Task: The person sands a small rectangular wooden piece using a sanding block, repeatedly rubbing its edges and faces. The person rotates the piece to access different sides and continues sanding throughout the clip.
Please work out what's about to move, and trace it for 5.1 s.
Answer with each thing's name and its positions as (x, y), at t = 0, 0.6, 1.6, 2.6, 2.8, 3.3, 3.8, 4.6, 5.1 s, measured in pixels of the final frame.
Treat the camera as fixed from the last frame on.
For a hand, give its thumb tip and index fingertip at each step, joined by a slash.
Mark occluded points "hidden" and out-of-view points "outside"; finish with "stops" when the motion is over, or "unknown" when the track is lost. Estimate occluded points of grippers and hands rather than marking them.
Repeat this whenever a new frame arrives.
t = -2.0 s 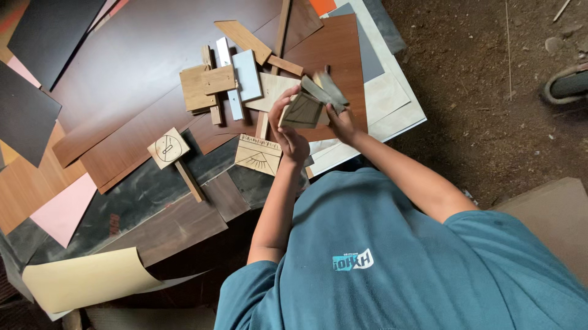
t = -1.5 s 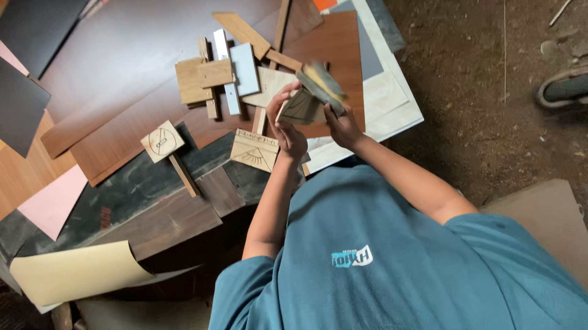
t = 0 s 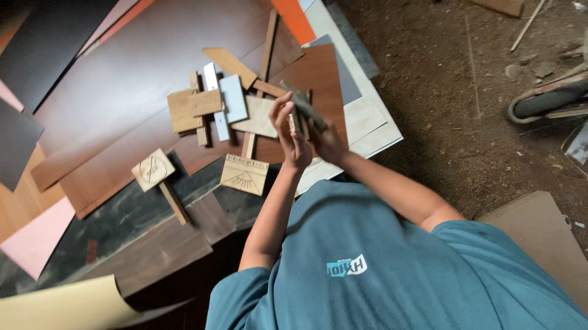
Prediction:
small wooden sign with handle: (296, 122) (300, 116) (311, 120) (311, 118) (310, 130) (309, 125) (309, 133) (309, 119) (308, 122)
folded gray and yellow sandpaper: (305, 107) (305, 97) (314, 88) (312, 87) (317, 103) (317, 97) (314, 92) (317, 78) (308, 84)
left hand: (295, 133)/(291, 103) (306, 127)/(295, 99) (323, 133)/(310, 106) (322, 134)/(309, 108) (319, 134)/(307, 107) (321, 133)/(303, 106) (320, 137)/(306, 108) (305, 127)/(306, 112) (302, 123)/(306, 114)
right hand: (309, 122)/(300, 122) (318, 125)/(303, 120) (337, 124)/(317, 124) (329, 126)/(313, 113) (330, 121)/(314, 111) (330, 126)/(313, 120) (331, 124)/(321, 120) (319, 114)/(311, 97) (317, 114)/(306, 93)

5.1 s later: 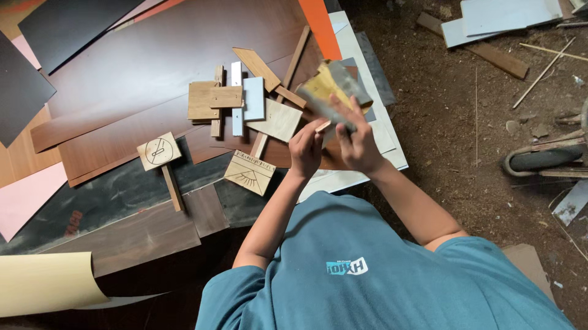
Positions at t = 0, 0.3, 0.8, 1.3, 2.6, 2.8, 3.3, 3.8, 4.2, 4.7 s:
small wooden sign with handle: (323, 129) (319, 126) (316, 125) (320, 135) (319, 112) (323, 114) (319, 111) (324, 108) (325, 113) (320, 104)
folded gray and yellow sandpaper: (334, 93) (328, 93) (325, 114) (327, 106) (333, 122) (334, 91) (329, 114) (335, 107) (332, 98) (326, 92)
left hand: (319, 128)/(322, 121) (315, 124)/(307, 100) (319, 136)/(310, 107) (321, 124)/(315, 103) (324, 112)/(318, 88) (329, 122)/(322, 100) (324, 111)/(318, 89) (329, 117)/(323, 96) (328, 119)/(323, 98) (325, 116)/(319, 95)
right hand: (337, 121)/(329, 102) (332, 135)/(323, 118) (329, 137)/(319, 129) (330, 137)/(322, 135) (337, 148)/(333, 130) (334, 133)/(323, 124) (333, 140)/(329, 116) (338, 141)/(328, 121) (335, 133)/(324, 125) (334, 134)/(323, 120)

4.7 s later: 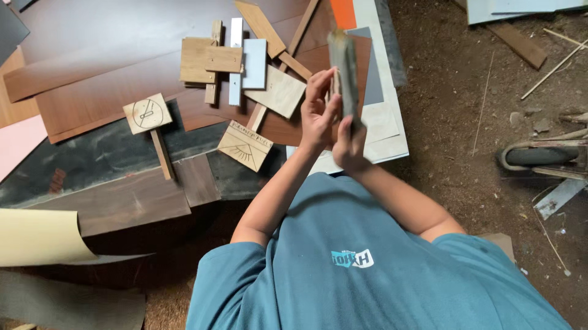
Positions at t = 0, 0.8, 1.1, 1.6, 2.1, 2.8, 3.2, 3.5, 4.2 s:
small wooden sign with handle: (335, 87) (334, 96) (333, 102) (334, 107) (333, 98) (333, 101) (334, 98) stops
folded gray and yellow sandpaper: (345, 75) (350, 90) (358, 81) (345, 86) (362, 71) (359, 65) (340, 71) (341, 69) (346, 76)
left hand: (340, 102)/(335, 77) (343, 104)/(335, 73) (339, 99)/(331, 75) (335, 100)/(332, 82) (327, 98)/(327, 90) (328, 100)/(327, 93) (329, 96)/(328, 89) (326, 93)/(325, 85) (328, 87)/(323, 74)
right hand: (347, 124)/(336, 105) (345, 122)/(347, 90) (343, 127)/(346, 97) (345, 126)/(346, 95) (355, 108)/(358, 77) (350, 98)/(344, 68) (351, 98)/(342, 73) (351, 94)/(345, 72) (367, 107)/(346, 103)

